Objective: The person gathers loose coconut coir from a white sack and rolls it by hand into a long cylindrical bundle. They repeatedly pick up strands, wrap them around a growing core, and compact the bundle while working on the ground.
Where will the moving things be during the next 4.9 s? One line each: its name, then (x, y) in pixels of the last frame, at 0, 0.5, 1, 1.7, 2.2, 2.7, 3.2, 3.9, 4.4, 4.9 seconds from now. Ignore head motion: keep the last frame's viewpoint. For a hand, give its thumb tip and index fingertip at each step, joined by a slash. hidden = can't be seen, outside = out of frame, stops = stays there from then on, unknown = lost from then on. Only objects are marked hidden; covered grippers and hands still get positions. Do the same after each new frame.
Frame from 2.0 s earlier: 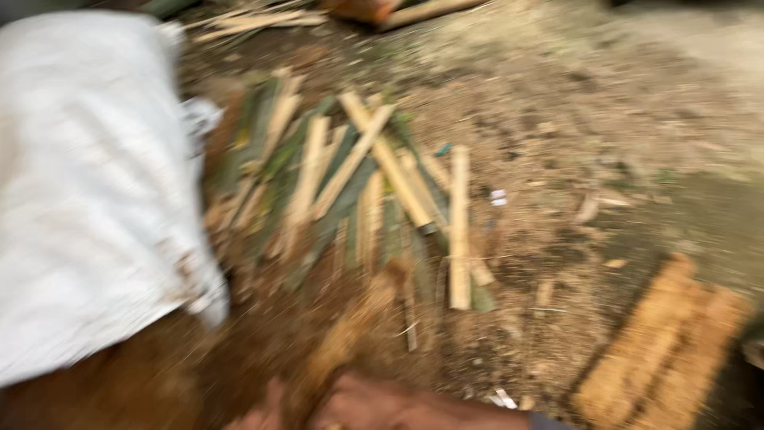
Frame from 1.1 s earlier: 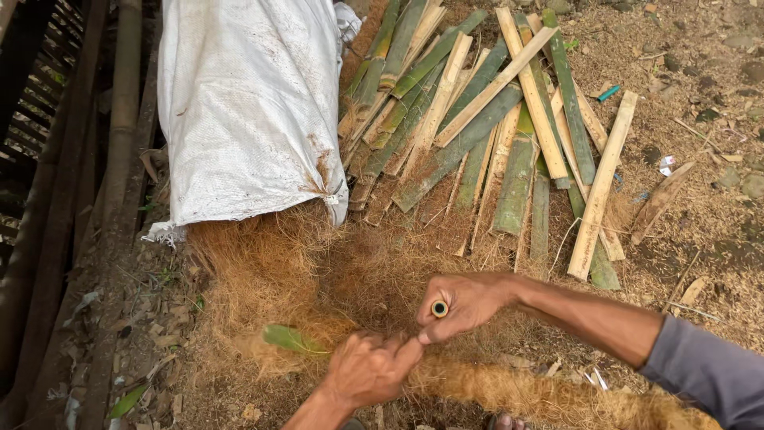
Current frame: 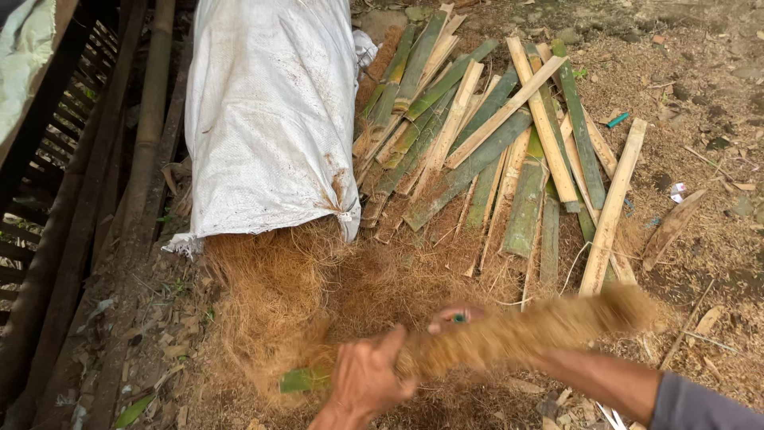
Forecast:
coir-wrapped bamboo stick: (460, 344) (457, 374) (427, 282) (498, 246) (491, 255) (488, 261) (447, 248) (481, 416) (444, 331) (447, 292)
small thread spool with teal tip: (458, 318) (431, 326) (446, 334) (484, 303) (476, 309) (480, 320) (459, 335) (478, 332) outside (473, 340)
left hand: (403, 362)/(402, 333) (415, 356)/(408, 355) (395, 332)/(382, 297) (446, 341)/(427, 303) (428, 329)/(425, 288) (458, 358)/(452, 348) (436, 327)/(420, 320) (423, 428)/(410, 418) (405, 371)/(407, 375) (416, 365)/(413, 355)
right hand: (428, 339)/(444, 353) (426, 352)/(452, 345) (429, 349)/(428, 322) (459, 299)/(479, 334) (452, 304)/(471, 338) (453, 319)/(477, 347) (439, 334)/(454, 340) (466, 360)/(501, 354) (455, 398)/(472, 392) (443, 358)/(468, 372)

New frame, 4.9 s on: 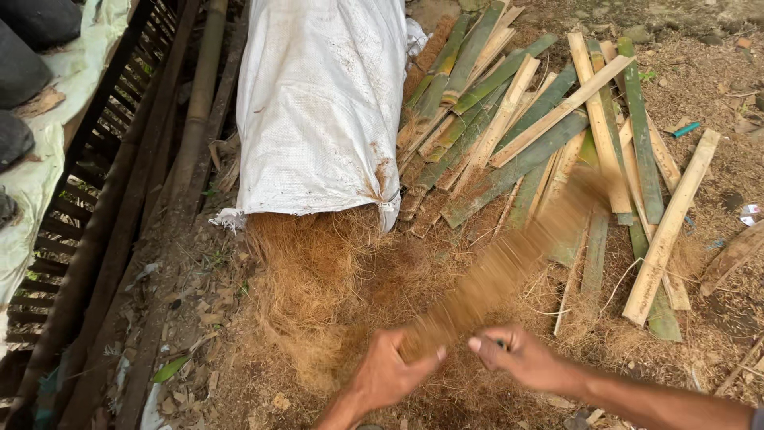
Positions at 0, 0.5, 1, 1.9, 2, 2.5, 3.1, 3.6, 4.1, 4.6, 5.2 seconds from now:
coir-wrapped bamboo stick: (477, 293) (495, 386) (472, 267) (509, 387) (509, 400) (464, 336) (510, 385) (448, 280) (437, 288) (382, 263) (397, 260)
small thread spool with teal tip: (500, 344) (454, 361) (506, 332) (490, 328) (494, 330) (504, 416) (486, 323) (506, 304) (481, 318) (470, 316) (477, 341)
left hand: (439, 361)/(437, 351) (460, 400)/(467, 386) (442, 363)/(424, 311) (434, 377)/(457, 366) (431, 380)/(449, 372) (403, 351)/(420, 327) (433, 381)/(455, 367) (444, 356)/(441, 339) (441, 371)/(411, 300) (426, 320)/(434, 297) (450, 325)/(446, 294)
right hand: (467, 358)/(492, 376) (465, 371)/(486, 359) (477, 341)/(500, 357) (476, 358)/(498, 358) (483, 355)/(499, 362) (496, 379)/(517, 388) (468, 346)/(485, 356) (473, 303)/(477, 326) (452, 320)/(463, 341) (452, 320)/(454, 330) (449, 343)/(469, 352)

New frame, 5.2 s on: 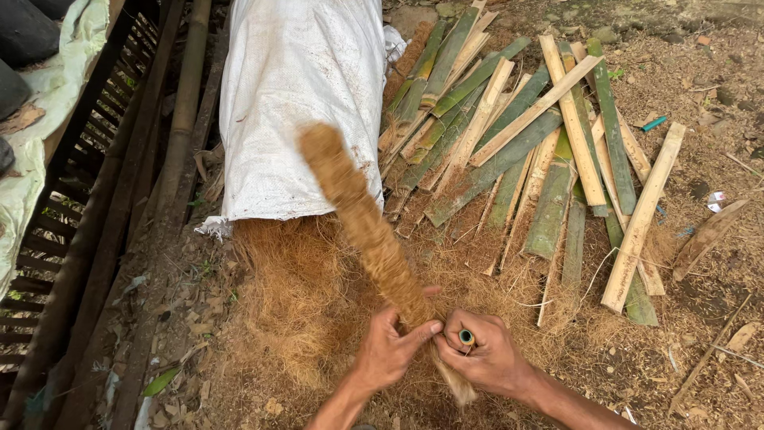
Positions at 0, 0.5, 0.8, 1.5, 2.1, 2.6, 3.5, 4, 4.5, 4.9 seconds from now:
coir-wrapped bamboo stick: (384, 260) (399, 245) (401, 259) (416, 251) (425, 256) (461, 248) (506, 243) (489, 282) (480, 341) (492, 410)
small thread spool with teal tip: (466, 337) (458, 316) (450, 342) (463, 320) (467, 318) (478, 307) (478, 310) (486, 317) (473, 371) (461, 358)
left hand: (438, 321)/(433, 292) (431, 309)/(428, 297) (427, 308)/(429, 305) (441, 342)/(425, 297) (459, 347)/(446, 300) (435, 337)/(441, 316) (439, 338)/(427, 301) (453, 333)/(430, 302) (451, 366)/(430, 345) (438, 392)/(441, 377)
right hand: (439, 340)/(458, 347) (455, 350)/(457, 336) (450, 376)/(446, 345) (463, 356)/(455, 336) (450, 354)/(453, 328) (449, 348)/(458, 305) (444, 320)/(449, 303) (467, 321)/(477, 340) (485, 374)/(499, 377) (467, 416)/(470, 387)

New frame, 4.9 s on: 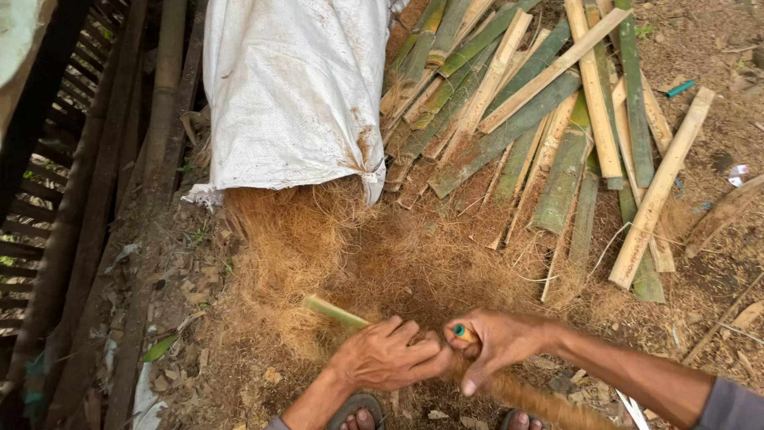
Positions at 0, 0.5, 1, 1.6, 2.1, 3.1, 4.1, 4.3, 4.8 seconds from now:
coir-wrapped bamboo stick: (489, 382) (515, 350) (525, 338) (516, 327) (544, 294) (557, 292) (514, 301) (518, 318) (504, 339)
small thread spool with teal tip: (461, 331) (508, 307) (526, 301) (532, 303) (568, 275) (579, 268) (531, 281) (526, 294) (519, 308)
clump of loose coir: hidden (306, 296) (324, 317) (164, 259) (303, 275) (381, 234) (475, 249) (476, 288) (469, 307)
left hand: (436, 363)/(440, 349) (446, 320)/(482, 312) (287, 320)/(315, 291) (205, 281)/(181, 259) (282, 297)/(291, 264) (402, 245)/(395, 215) (471, 263)/(471, 250) (455, 280)/(490, 279) (440, 330)/(454, 297)
right hand: (465, 387)/(469, 359) (486, 338)/(489, 333) (501, 324)/(524, 320) (510, 332)/(523, 320) (538, 294)/(555, 297) (543, 281)/(564, 282) (513, 305)/(484, 276) (518, 323)/(482, 284) (514, 343)/(479, 313)

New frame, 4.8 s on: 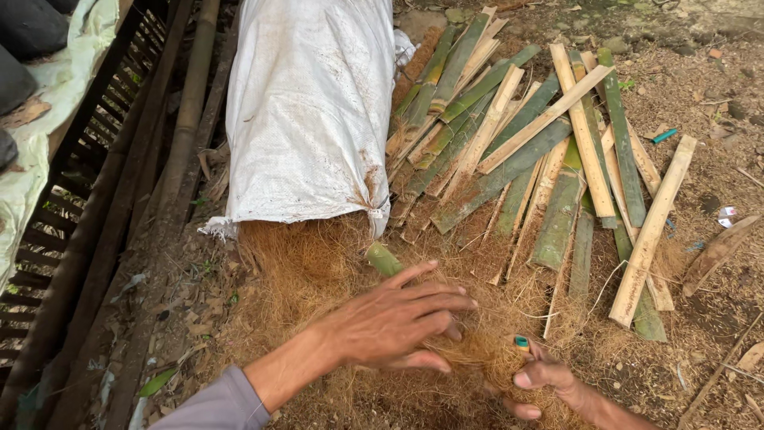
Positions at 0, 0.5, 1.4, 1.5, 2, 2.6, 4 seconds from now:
coir-wrapped bamboo stick: (507, 376) (495, 393) (488, 394) (483, 390) (483, 397) (476, 394) (467, 342)
small thread spool with teal tip: (522, 344) (506, 360) (501, 354) (497, 349) (502, 356) (487, 351) outside
clump of loose coir: (472, 340) (459, 365) (458, 377) (453, 373) (453, 370) (446, 372) hidden
left hand: (443, 365)/(456, 331) (450, 343)/(437, 339) (446, 412)/(490, 355) (440, 399)/(484, 346) (470, 364)/(486, 350) (452, 340)/(429, 347) (417, 331)/(412, 321)
right hand: (518, 381)/(482, 350) (509, 397)/(488, 361) (490, 381)/(465, 356) (491, 376)/(473, 352) (499, 371)/(495, 381) (469, 364)/(484, 369) (456, 408)/(469, 416)

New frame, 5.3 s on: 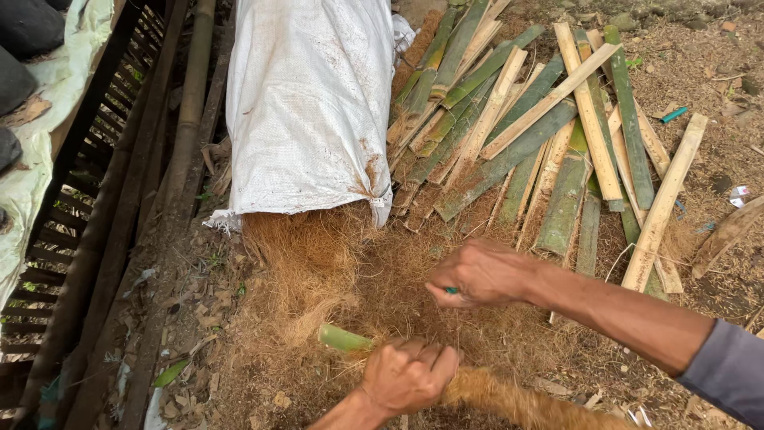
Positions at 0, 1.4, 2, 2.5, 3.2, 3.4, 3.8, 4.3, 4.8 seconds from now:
coir-wrapped bamboo stick: (483, 389) (540, 313) (481, 163) (514, 150) (425, 3) outside outside outside outside
small thread spool with teal tip: (450, 290) (478, 309) (474, 328) (537, 283) (507, 123) (540, 93) (528, 133) (567, 133) (597, 118)
left hand: (449, 349)/(431, 363) (435, 346)/(440, 316) (424, 301)/(432, 285) (419, 276)/(433, 264) (494, 97)/(499, 91) (523, 52)/(526, 50) (548, 61)/(543, 71) (542, 70)/(555, 60) (565, 108)/(573, 89)
right hand: (433, 291)/(464, 295) (467, 325)/(478, 341) (446, 329)/(451, 289) (501, 284)/(511, 303) (477, 130)/(470, 127) (506, 88)/(504, 91) (509, 146)/(522, 158) (524, 140)/(547, 151) (539, 131)/(577, 143)

